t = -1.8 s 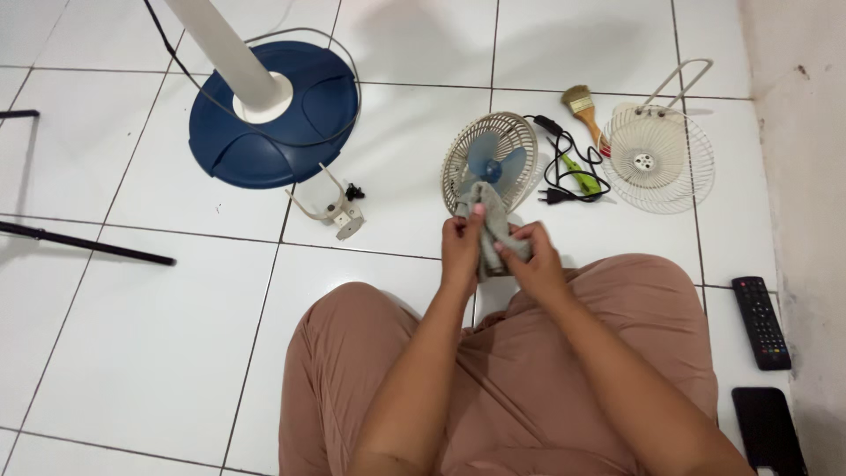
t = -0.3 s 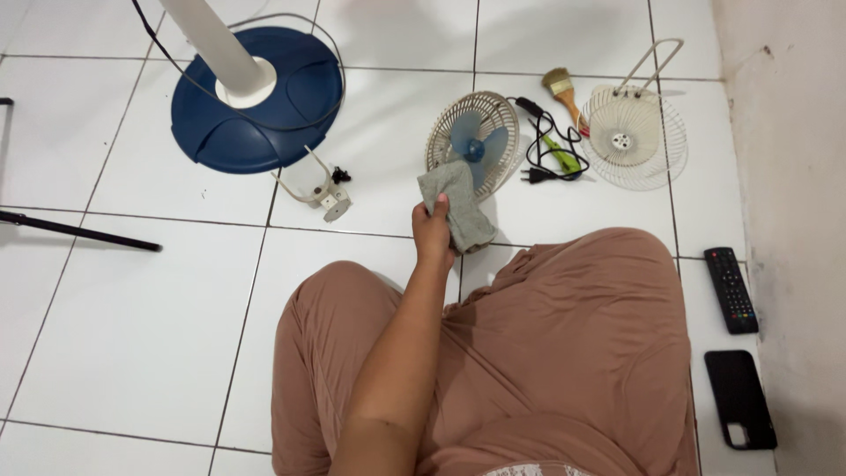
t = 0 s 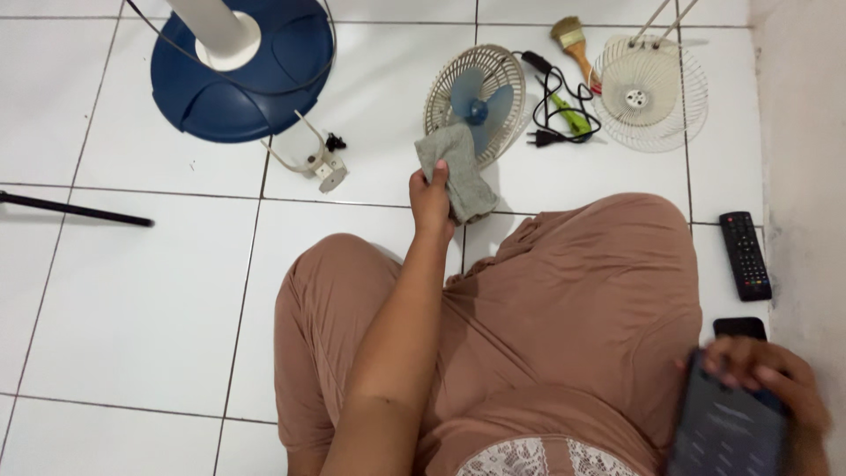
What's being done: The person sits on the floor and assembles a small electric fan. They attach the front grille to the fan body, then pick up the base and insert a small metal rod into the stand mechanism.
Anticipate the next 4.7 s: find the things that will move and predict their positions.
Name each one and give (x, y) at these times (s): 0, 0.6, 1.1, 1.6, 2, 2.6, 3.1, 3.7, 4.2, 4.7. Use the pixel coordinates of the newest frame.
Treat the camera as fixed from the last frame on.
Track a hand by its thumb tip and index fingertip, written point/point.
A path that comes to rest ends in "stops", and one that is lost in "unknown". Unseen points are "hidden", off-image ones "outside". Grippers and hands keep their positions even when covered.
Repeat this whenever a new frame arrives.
black smartphone: (730, 423) (676, 379) (679, 381) (684, 355) (704, 349) hidden hidden outside (639, 463) (722, 360)
right hand: (756, 367)/(751, 386) (720, 352)/(724, 328) (681, 420)/(691, 378) (692, 398)/(696, 353) (730, 442)/(706, 324) outside outside outside outside/(563, 468) (788, 375)/(727, 385)

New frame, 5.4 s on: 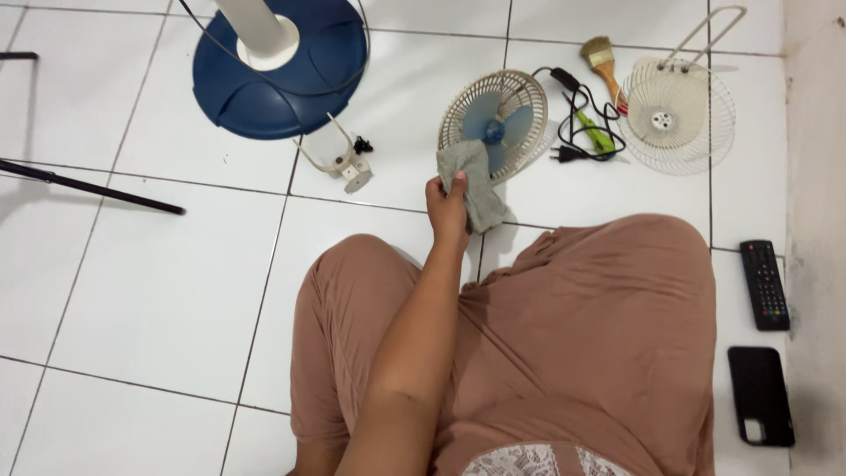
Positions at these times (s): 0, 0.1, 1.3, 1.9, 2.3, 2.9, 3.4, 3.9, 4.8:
gray cloth: (473, 185) (473, 185) (474, 126) (415, 151) (428, 163) (429, 170) (410, 131) (375, 97) (376, 98)
small fan body with blue blades: (493, 127) (493, 127) (493, 127) (490, 142) (493, 130) (491, 132) (493, 131) (497, 127) (503, 108)
left hand: (460, 172)/(452, 173) (461, 172)/(454, 174) (466, 118)/(466, 118) (429, 136)/(424, 130) (448, 155)/(439, 151) (426, 178)/(433, 146) (414, 146)/(424, 121) (399, 112)/(396, 104) (560, 74)/(579, 60)
right hand: (809, 435)/(788, 436) (795, 415)/(779, 417) (475, 159)/(489, 113) (530, 155)/(552, 144) (520, 158)/(534, 144) (520, 162)/(540, 144) (522, 163)/(541, 144) (524, 161)/(546, 148) (655, 118)/(654, 102)

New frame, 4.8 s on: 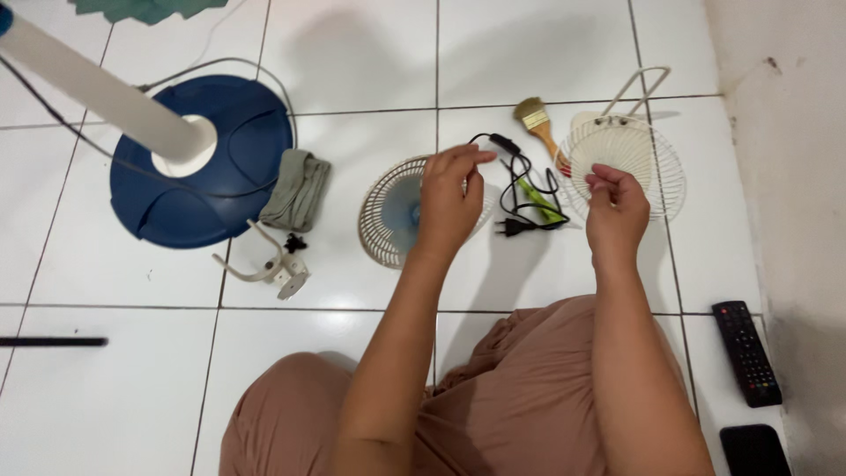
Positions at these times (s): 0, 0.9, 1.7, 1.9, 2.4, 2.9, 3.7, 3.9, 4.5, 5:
small fan body with blue blades: (403, 212) (403, 212) (403, 212) (403, 212) (403, 212) (422, 233) (431, 303) (432, 301) (429, 289) (422, 286)
white wire front grille: (624, 169) (620, 145) (431, 192) (431, 197) (437, 204) (437, 221) (447, 269) (448, 264) (445, 255) (437, 251)
left hand: (473, 171)/(491, 155) (497, 206)/(515, 192) (384, 226)/(351, 200) (372, 226)/(351, 208) (367, 229)/(368, 229) (362, 243)/(369, 241) (371, 286)/(371, 281) (384, 285)/(378, 277) (398, 283)/(372, 266) (406, 280)/(360, 259)
right hand: (595, 190)/(592, 172) (639, 181)/(639, 165) (512, 188)/(504, 171) (481, 195)/(495, 170) (482, 189)/(493, 171) (480, 209)/(495, 195) (490, 261)/(513, 251) (492, 258)/(513, 255) (491, 258)/(513, 236) (486, 263)/(506, 233)

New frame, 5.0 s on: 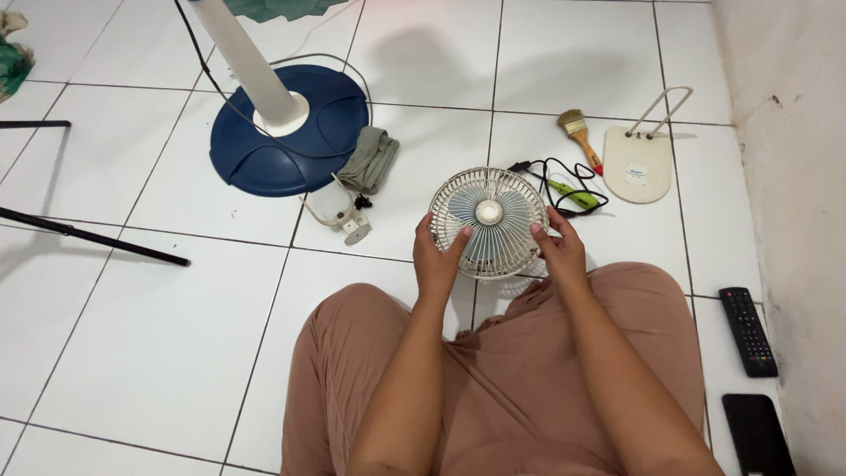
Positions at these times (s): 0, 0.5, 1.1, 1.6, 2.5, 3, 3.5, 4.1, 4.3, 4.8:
left hand: (469, 229)/(428, 214) (495, 259)/(432, 209) (491, 246)/(437, 222) (483, 245)/(442, 216) (459, 246)/(435, 218) (456, 249)/(431, 222) (458, 241)/(435, 216) (481, 250)/(435, 215) stops
right hand: (534, 225)/(549, 209) (531, 226)/(544, 208) (533, 226)/(547, 209) (536, 226)/(550, 214) (542, 224)/(541, 226) (545, 226)/(542, 220) (530, 233)/(542, 217) (518, 243)/(544, 216) stops

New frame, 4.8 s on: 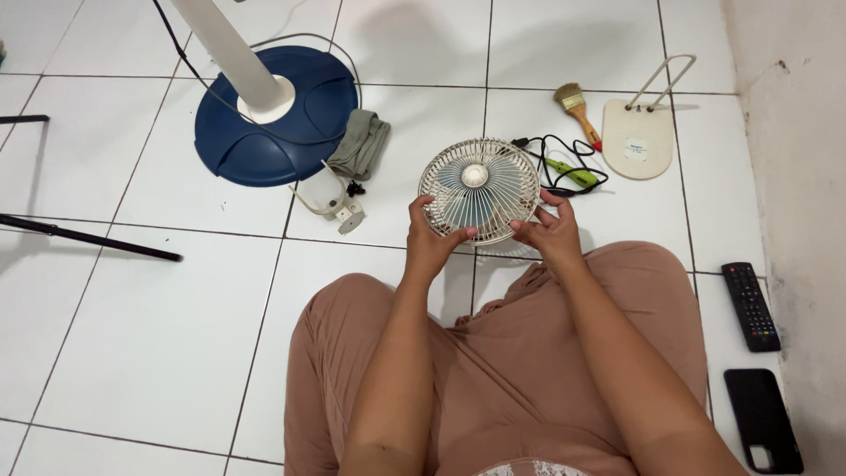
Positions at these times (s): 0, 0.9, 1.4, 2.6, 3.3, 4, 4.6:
white wire front grille: (477, 188) (476, 189) (474, 191) (486, 190) (486, 189) (495, 186) (487, 188)
left hand: (476, 232)/(430, 198) (475, 235)/(433, 202) (444, 215)/(429, 211) (445, 214)/(435, 201) (435, 225)/(433, 197) (435, 224)/(415, 199) (442, 227)/(424, 197)
right hand: (515, 222)/(541, 196) (514, 224)/(540, 199) (515, 227)/(541, 191) (501, 239)/(547, 189) (498, 235)/(549, 193) (521, 224)/(560, 189) (511, 231)/(552, 187)

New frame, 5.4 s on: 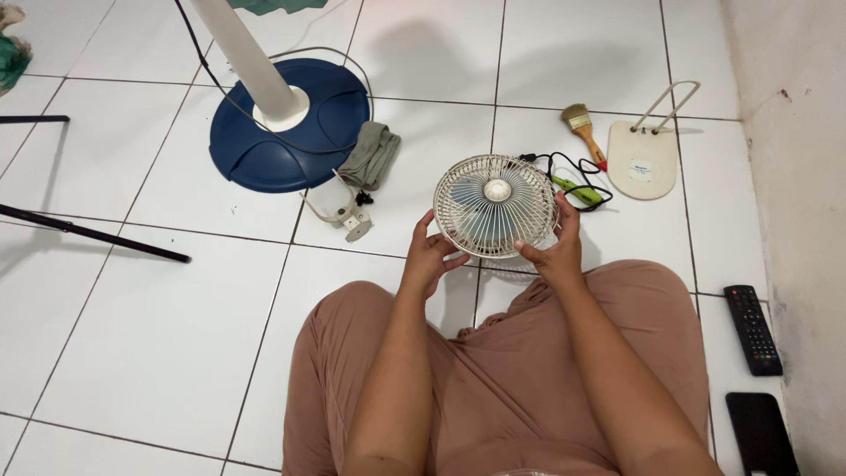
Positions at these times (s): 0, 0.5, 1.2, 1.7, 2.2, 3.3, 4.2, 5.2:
left hand: (453, 240)/(434, 212) (455, 241)/(435, 214) (451, 243)/(434, 216) (456, 242)/(436, 216) (456, 238)/(433, 216) (468, 233)/(431, 210) (480, 241)/(424, 215) (476, 236)/(423, 215)
right hand: (515, 243)/(558, 199) (513, 242)/(558, 196) (512, 245)/(553, 200) (515, 241)/(557, 199) (512, 243)/(557, 201) (513, 243)/(551, 200) (540, 221)/(548, 204) (538, 221)/(546, 213)

